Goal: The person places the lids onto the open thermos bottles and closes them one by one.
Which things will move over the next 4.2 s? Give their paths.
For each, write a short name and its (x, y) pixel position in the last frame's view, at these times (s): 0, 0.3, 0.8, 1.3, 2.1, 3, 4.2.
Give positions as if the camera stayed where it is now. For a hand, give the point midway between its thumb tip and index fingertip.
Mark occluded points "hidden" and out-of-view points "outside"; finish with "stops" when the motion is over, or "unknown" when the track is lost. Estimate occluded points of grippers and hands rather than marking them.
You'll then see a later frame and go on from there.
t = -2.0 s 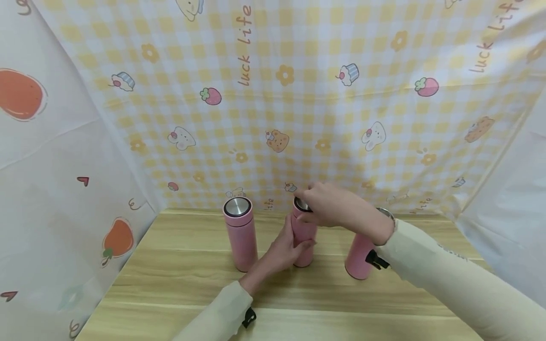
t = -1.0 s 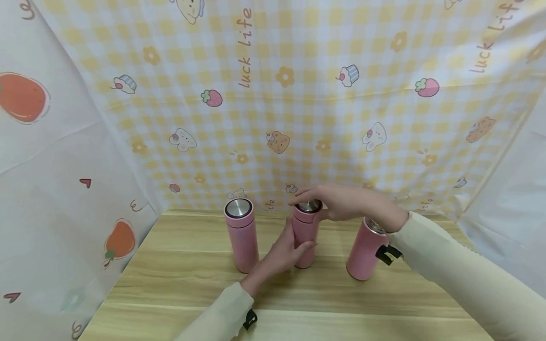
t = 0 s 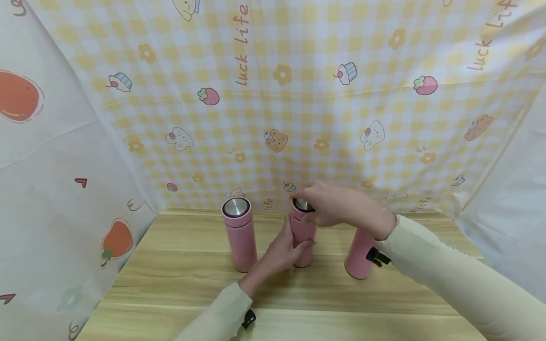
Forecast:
left hand: (304, 226) (304, 227) (304, 226) (303, 224) (292, 239) (307, 293) (348, 250)
right hand: (293, 211) (294, 210) (293, 211) (294, 209) (334, 190) (407, 199) (452, 245)

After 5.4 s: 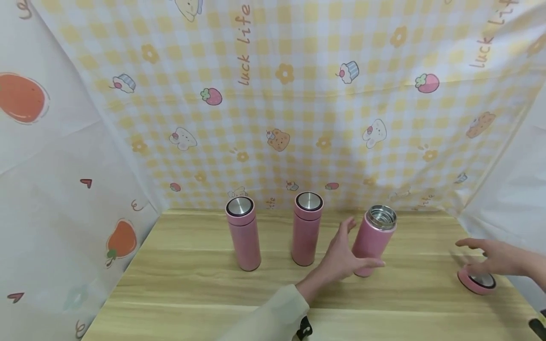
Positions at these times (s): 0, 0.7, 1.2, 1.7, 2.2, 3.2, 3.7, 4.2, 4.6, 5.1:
pink thermos lid with steel top: (477, 279) (472, 276) (469, 274) (467, 269) (458, 251) (431, 220) (412, 208) (395, 207) (389, 208) (385, 209)
left hand: (367, 238) (378, 236) stops

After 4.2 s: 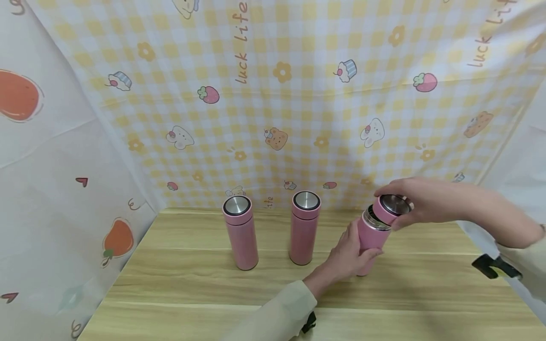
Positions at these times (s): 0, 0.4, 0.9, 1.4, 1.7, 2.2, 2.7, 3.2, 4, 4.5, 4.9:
pink thermos lid with steel top: (392, 207) (385, 208) (381, 208) (379, 210) (380, 210) (379, 211) (378, 212) (377, 211) (382, 214) stops
right hand: (381, 214) (377, 215) (373, 215) (371, 218) (371, 221) stops

